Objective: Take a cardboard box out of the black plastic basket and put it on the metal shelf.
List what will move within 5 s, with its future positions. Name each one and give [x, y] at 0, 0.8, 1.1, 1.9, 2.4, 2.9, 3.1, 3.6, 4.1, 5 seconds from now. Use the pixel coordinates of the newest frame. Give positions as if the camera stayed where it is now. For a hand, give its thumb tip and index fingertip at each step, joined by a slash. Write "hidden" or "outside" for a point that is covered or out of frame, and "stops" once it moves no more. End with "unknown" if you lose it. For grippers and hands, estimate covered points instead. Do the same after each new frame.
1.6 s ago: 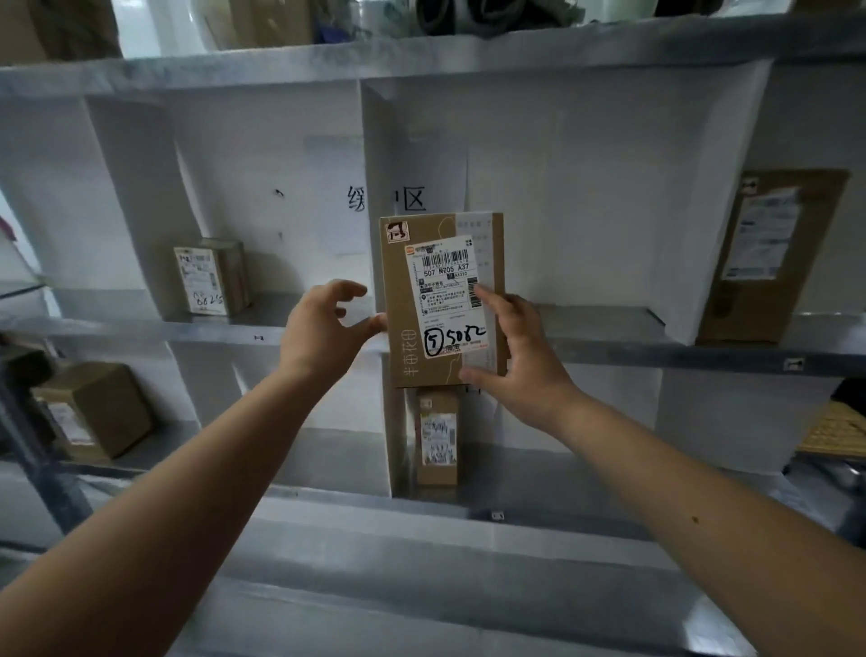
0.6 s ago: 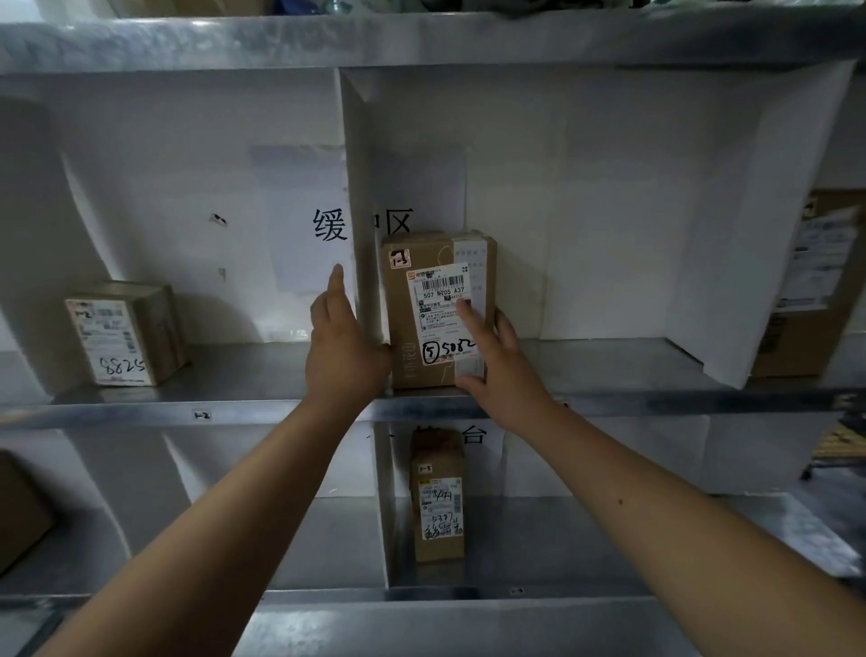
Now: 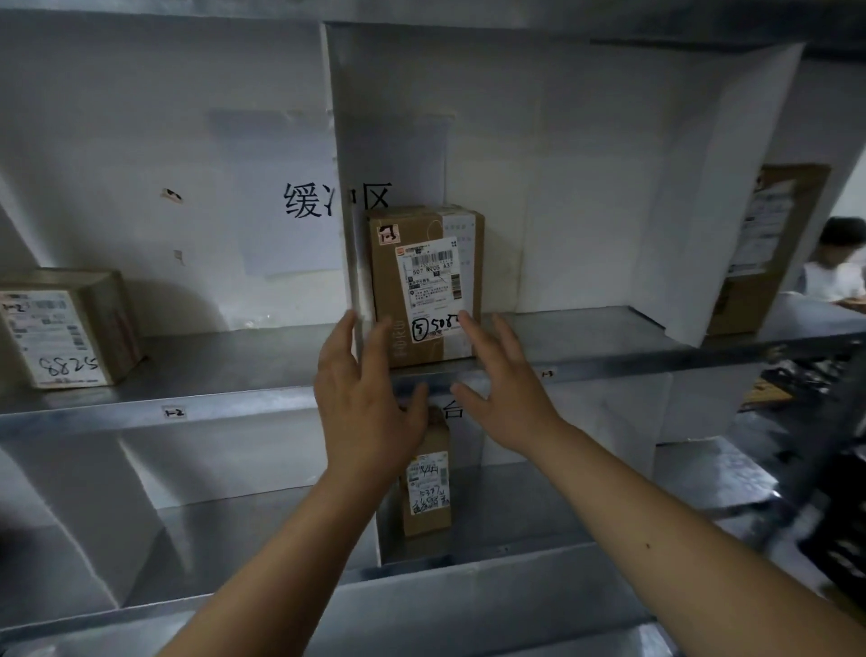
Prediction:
left hand: [423, 389]/[381, 320] outside outside outside outside outside outside outside outside outside
right hand: [453, 385]/[461, 313] outside outside outside outside outside outside outside outside outside

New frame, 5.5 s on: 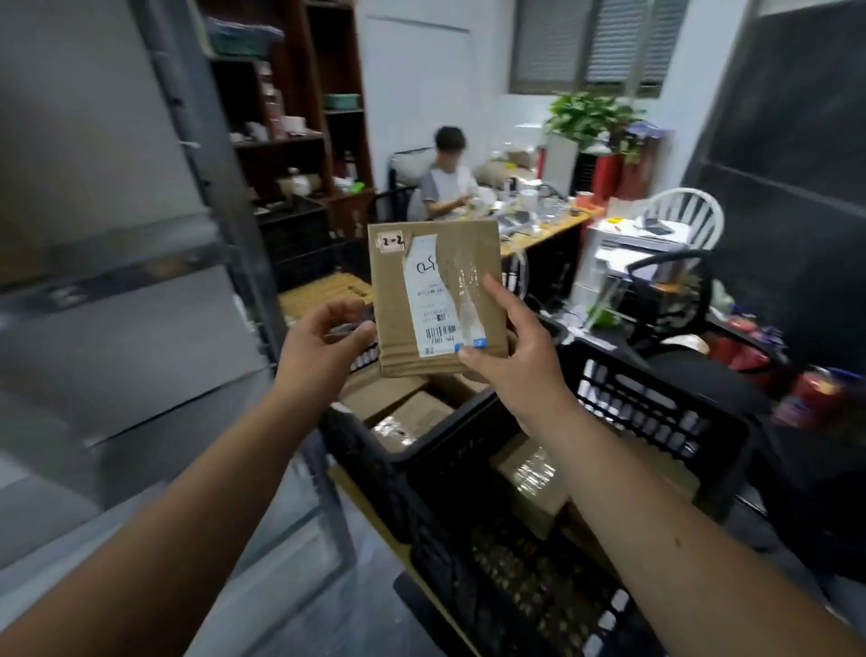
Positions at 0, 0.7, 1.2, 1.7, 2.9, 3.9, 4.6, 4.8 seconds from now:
square cardboard box with black Chinese print and torn label: [437, 297] outside hidden hidden hidden outside outside outside
left hand: [370, 325]/[365, 309] outside unknown
right hand: [458, 350]/[483, 276] outside unknown

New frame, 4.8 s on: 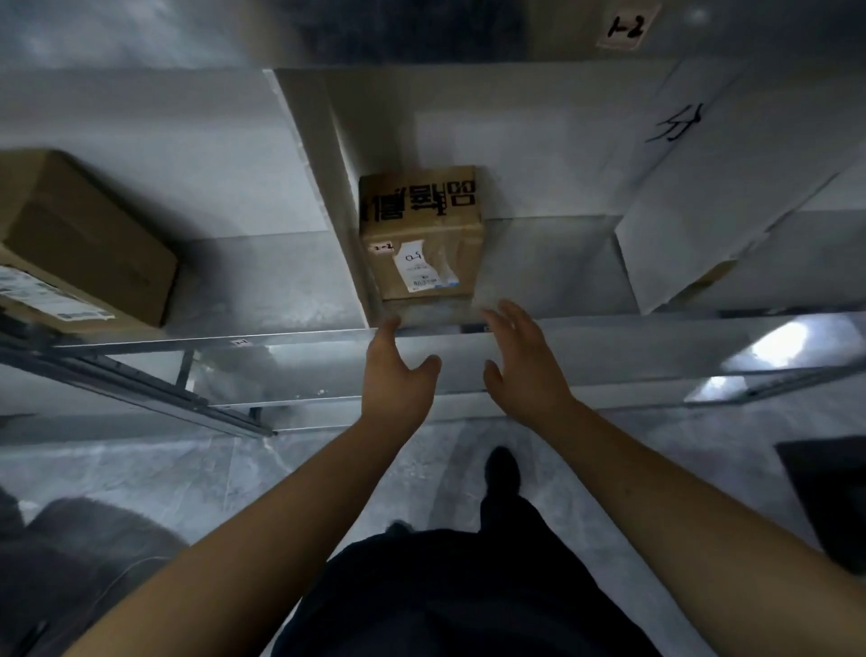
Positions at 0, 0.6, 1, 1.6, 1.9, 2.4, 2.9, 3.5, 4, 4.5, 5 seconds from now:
left hand: [434, 355]/[396, 318] [693, 436]/[693, 379] outside outside outside outside outside outside outside outside outside
right hand: [490, 363]/[487, 312] [730, 466]/[757, 424] outside outside outside outside outside outside outside outside outside

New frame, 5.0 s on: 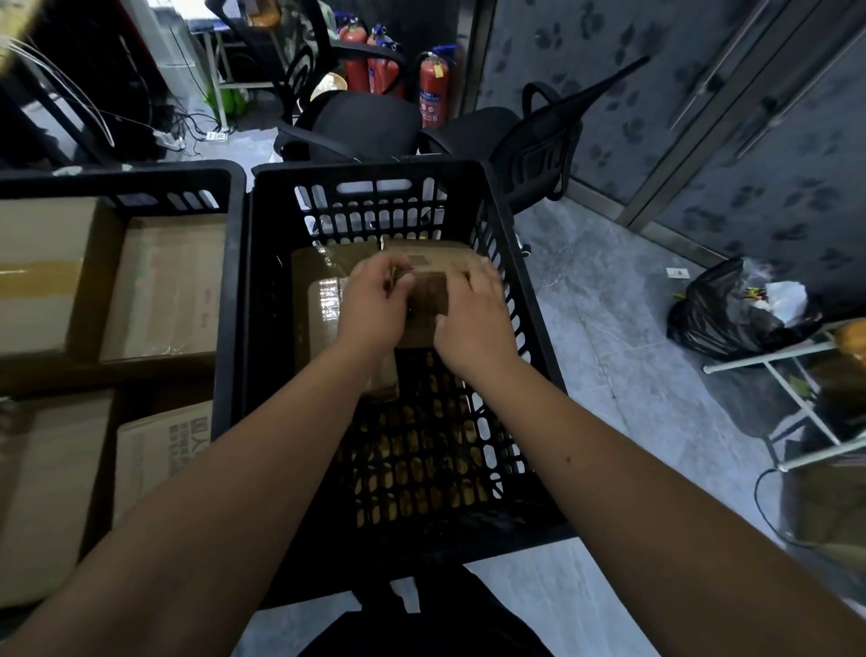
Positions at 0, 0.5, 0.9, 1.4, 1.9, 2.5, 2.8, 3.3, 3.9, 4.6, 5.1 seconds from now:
cardboard box with ST print and scribbled label: [426, 287] [437, 266] [440, 236] [415, 228] [353, 223] [320, 138] [334, 169] [10, 380] hidden outside outside
left hand: [407, 276]/[411, 267] [389, 242]/[389, 260] [377, 225]/[395, 226] [325, 191]/[325, 155] [250, 231]/[192, 162] [188, 173]/[302, 215] [184, 208]/[124, 179] outside unknown
right hand: [442, 316]/[454, 260] [439, 315]/[490, 265] [462, 277]/[489, 235] [460, 239]/[505, 148] [374, 287]/[430, 136] [407, 235]/[440, 87] [447, 247]/[478, 56] [257, 472]/[110, 281] unknown

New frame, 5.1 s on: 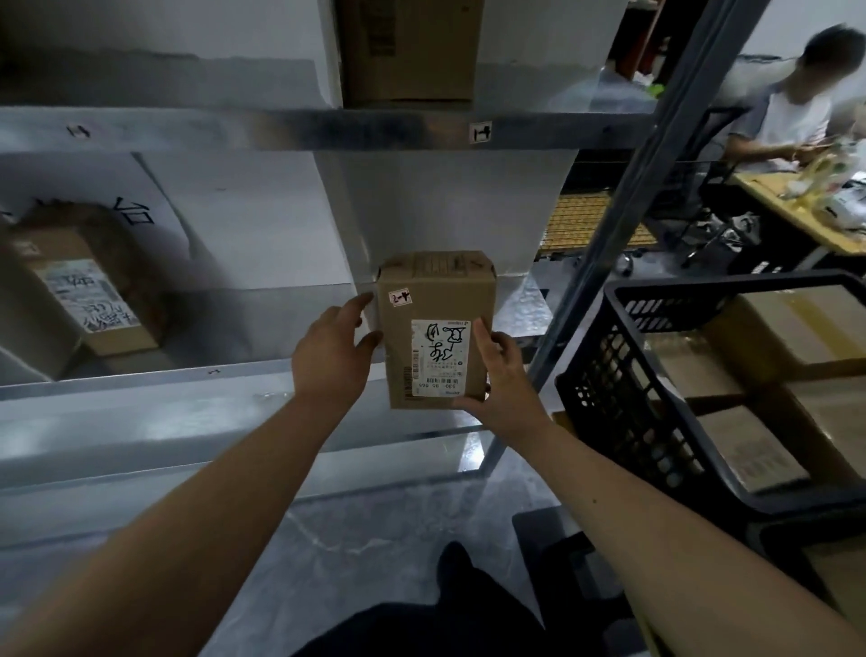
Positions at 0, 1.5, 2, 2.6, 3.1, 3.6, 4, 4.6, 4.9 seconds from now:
cardboard box with ST print and scribbled label: [436, 331] [420, 270] [421, 274] [421, 274] [421, 274] hidden hidden hidden hidden
taped cardboard box with label marked 7786: [839, 576] [839, 576] [839, 576] [839, 576] [839, 576] [839, 576] [839, 576] outside outside
left hand: [376, 330]/[365, 295] [384, 305]/[365, 268] [383, 317]/[363, 268] [441, 429]/[440, 379] [767, 516]/[783, 438] outside outside outside outside
right hand: [453, 399]/[475, 315] [436, 330]/[444, 274] [441, 346]/[452, 283] [493, 429]/[502, 376] [843, 560]/outside outside outside outside outside

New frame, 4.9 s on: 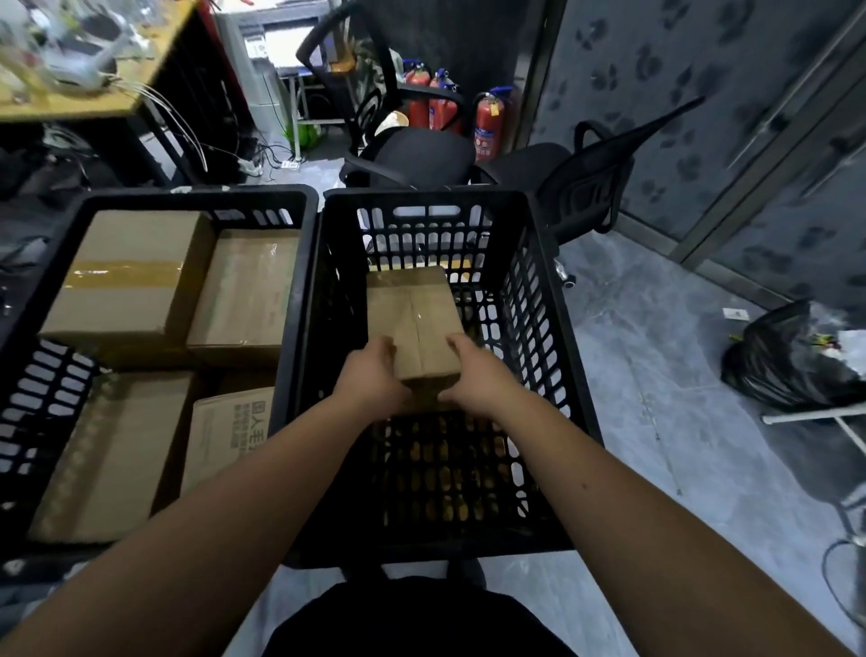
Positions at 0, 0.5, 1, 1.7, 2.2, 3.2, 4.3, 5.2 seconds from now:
taped cardboard box with label marked 7786: [415, 331] [422, 315] [440, 312] [437, 257] [403, 257] [420, 224] [429, 203] [364, 209]
left hand: [411, 392]/[389, 338] [390, 325]/[339, 284] [369, 323]/[377, 282] [411, 296]/[339, 240] [270, 261]/[334, 282] [312, 297]/[376, 319] [443, 360]/[338, 268] [310, 333]/[239, 272]
right hand: [441, 397]/[448, 331] [444, 360]/[487, 256] [498, 303]/[499, 267] [486, 307]/[521, 225] [474, 306]/[490, 240] [527, 264]/[534, 227] [465, 305]/[506, 205] [432, 323]/[424, 224]

